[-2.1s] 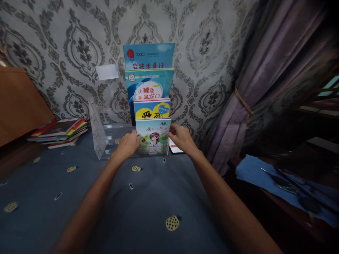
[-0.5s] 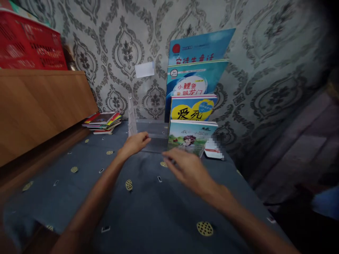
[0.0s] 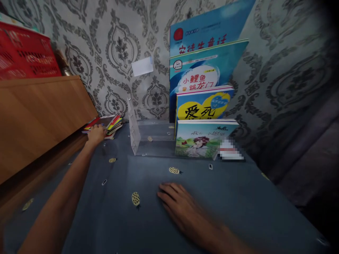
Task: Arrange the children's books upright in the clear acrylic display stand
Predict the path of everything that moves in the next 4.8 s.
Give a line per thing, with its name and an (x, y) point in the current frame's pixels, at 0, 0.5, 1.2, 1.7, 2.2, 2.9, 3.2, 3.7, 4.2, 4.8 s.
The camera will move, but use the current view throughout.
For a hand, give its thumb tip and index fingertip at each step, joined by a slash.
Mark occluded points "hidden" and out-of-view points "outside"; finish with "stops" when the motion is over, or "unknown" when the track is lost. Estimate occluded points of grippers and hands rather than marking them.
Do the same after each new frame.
paperback with blue illustrated front and brown back cover: (104, 122) (106, 120) (104, 124) (105, 133) (111, 154) (113, 161) (116, 169) (121, 182) (126, 188) (150, 209)
left hand: (106, 130)/(101, 127) (107, 127)/(104, 126) (106, 135)/(105, 131) (103, 146)/(106, 138) (112, 166)/(113, 159) (112, 148)/(111, 146) (115, 152)/(115, 150) (124, 160)/(124, 156) (126, 164)/(126, 160) (150, 178)/(150, 169)
right hand: (165, 201)/(157, 196) (167, 203)/(156, 195) (166, 201)/(156, 195) (165, 201)/(156, 196) (165, 201)/(156, 196) (164, 202)/(156, 196) (163, 203)/(156, 197) (164, 204)/(157, 199) (167, 203)/(159, 200) (194, 185)/(185, 178)

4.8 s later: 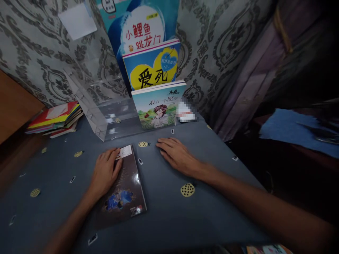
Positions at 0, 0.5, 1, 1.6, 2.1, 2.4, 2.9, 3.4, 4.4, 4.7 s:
paperback with blue illustrated front and brown back cover: (121, 186) (155, 173) (164, 168) (163, 169) (163, 169) (162, 167) (160, 166) (160, 165) (145, 168) (149, 171)
left hand: (121, 158)/(121, 150) (153, 148)/(153, 140) (149, 142)/(154, 135) (143, 142)/(150, 140) (145, 143)/(150, 141) (147, 145)/(152, 141) (146, 144)/(154, 138) (146, 144)/(154, 137) (148, 141)/(150, 141) (157, 144)/(157, 143)
right hand: (160, 151)/(153, 147) (169, 142)/(159, 139) (170, 140)/(162, 135) (164, 147)/(157, 139) (163, 147)/(157, 140) (163, 147)/(157, 139) (163, 148)/(157, 139) (168, 141)/(159, 135) (170, 135)/(168, 141) (170, 135)/(172, 144)

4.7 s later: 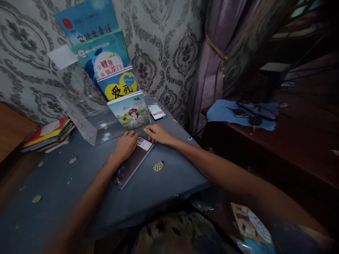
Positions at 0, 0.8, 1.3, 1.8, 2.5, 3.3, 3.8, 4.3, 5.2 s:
paperback with blue illustrated front and brown back cover: (132, 159) (128, 154) (128, 153) (128, 153) (128, 153) (134, 156) (137, 150) (134, 146) (135, 146)
left hand: (136, 139)/(138, 138) (150, 151)/(149, 146) (149, 148)/(148, 147) (148, 147)/(149, 146) (150, 149)/(149, 145) (132, 144)/(131, 140) (129, 139)/(129, 137) (147, 156)/(143, 150) (146, 158)/(146, 153)
right hand: (144, 130)/(146, 136) (150, 132)/(147, 137) (151, 129)/(147, 134) (151, 128)/(147, 132) (148, 134)/(151, 142) (141, 131)/(143, 137) (137, 129)/(136, 132) (141, 136)/(136, 134) (147, 147)/(142, 143)

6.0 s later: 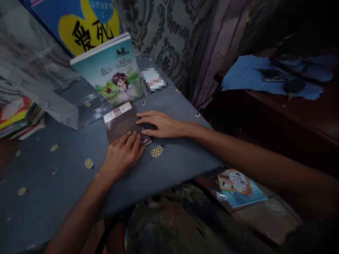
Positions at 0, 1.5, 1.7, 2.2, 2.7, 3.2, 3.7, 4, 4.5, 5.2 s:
paperback with blue illustrated front and brown back cover: (125, 129) (125, 133) (125, 133) (125, 130) (125, 132) (124, 132) (127, 132) (131, 133) (129, 134) (128, 133)
left hand: (143, 145)/(142, 137) (141, 149)/(144, 141) (141, 148)/(144, 141) (141, 149)/(142, 145) (142, 148)/(142, 145) (142, 153)/(145, 142) (112, 126)/(113, 118) (112, 126)/(114, 118) (101, 136)/(117, 128) (108, 138)/(122, 132)
right hand: (143, 132)/(136, 124) (145, 145)/(134, 125) (143, 139)/(133, 125) (124, 118)/(122, 109) (128, 123)/(126, 111) (142, 133)/(133, 124) (138, 133)/(133, 122) (127, 120)/(123, 110) stops

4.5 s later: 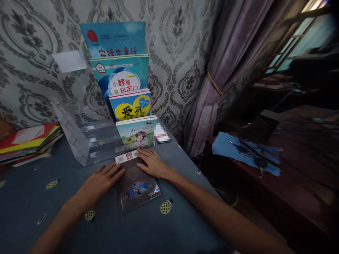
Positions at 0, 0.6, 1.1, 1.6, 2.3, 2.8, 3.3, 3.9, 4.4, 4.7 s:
paperback with blue illustrated front and brown back cover: (136, 179) (136, 179) (141, 171) (138, 180) (142, 183) stops
left hand: (108, 177)/(125, 170) (117, 180)/(132, 177) (122, 173)/(127, 168) (128, 173)/(129, 176) (137, 168)/(137, 159) (138, 167)/(137, 158) (143, 177)/(147, 169) (159, 216)/(166, 206) (130, 171)/(127, 160) (126, 168)/(125, 158)
right hand: (137, 164)/(134, 153) (138, 163)/(134, 153) (144, 150)/(139, 159) (143, 153)/(143, 154) (146, 155)/(148, 157) (143, 160)/(140, 160) (146, 159)/(142, 157) (146, 159)/(142, 157) (146, 171)/(141, 161) (145, 172)/(142, 162)

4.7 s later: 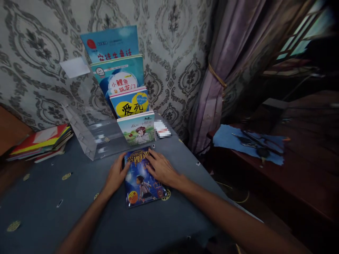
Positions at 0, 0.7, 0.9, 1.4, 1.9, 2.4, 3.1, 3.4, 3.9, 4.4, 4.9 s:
paperback with blue illustrated front and brown back cover: (142, 176) (140, 169) (139, 170) (141, 168) (142, 153) (136, 131) (135, 120) (135, 122) (137, 128) (139, 131) (139, 130)
left hand: (129, 161)/(128, 153) (126, 157)/(125, 153) (124, 157)/(124, 151) (126, 158)/(129, 151) (129, 144)/(131, 141) (124, 125)/(124, 124) (120, 118)/(121, 118) (121, 120)/(122, 120) (123, 126)/(123, 128) (126, 131)/(123, 129) (126, 133)/(125, 133)
right hand: (146, 165)/(144, 156) (146, 158)/(148, 148) (146, 158)/(148, 158) (146, 156)/(151, 157) (150, 144)/(151, 144) (146, 124)/(146, 123) (147, 116)/(145, 114) (148, 118)/(146, 117) (149, 124)/(149, 124) (150, 128)/(150, 126) (151, 129)/(148, 123)

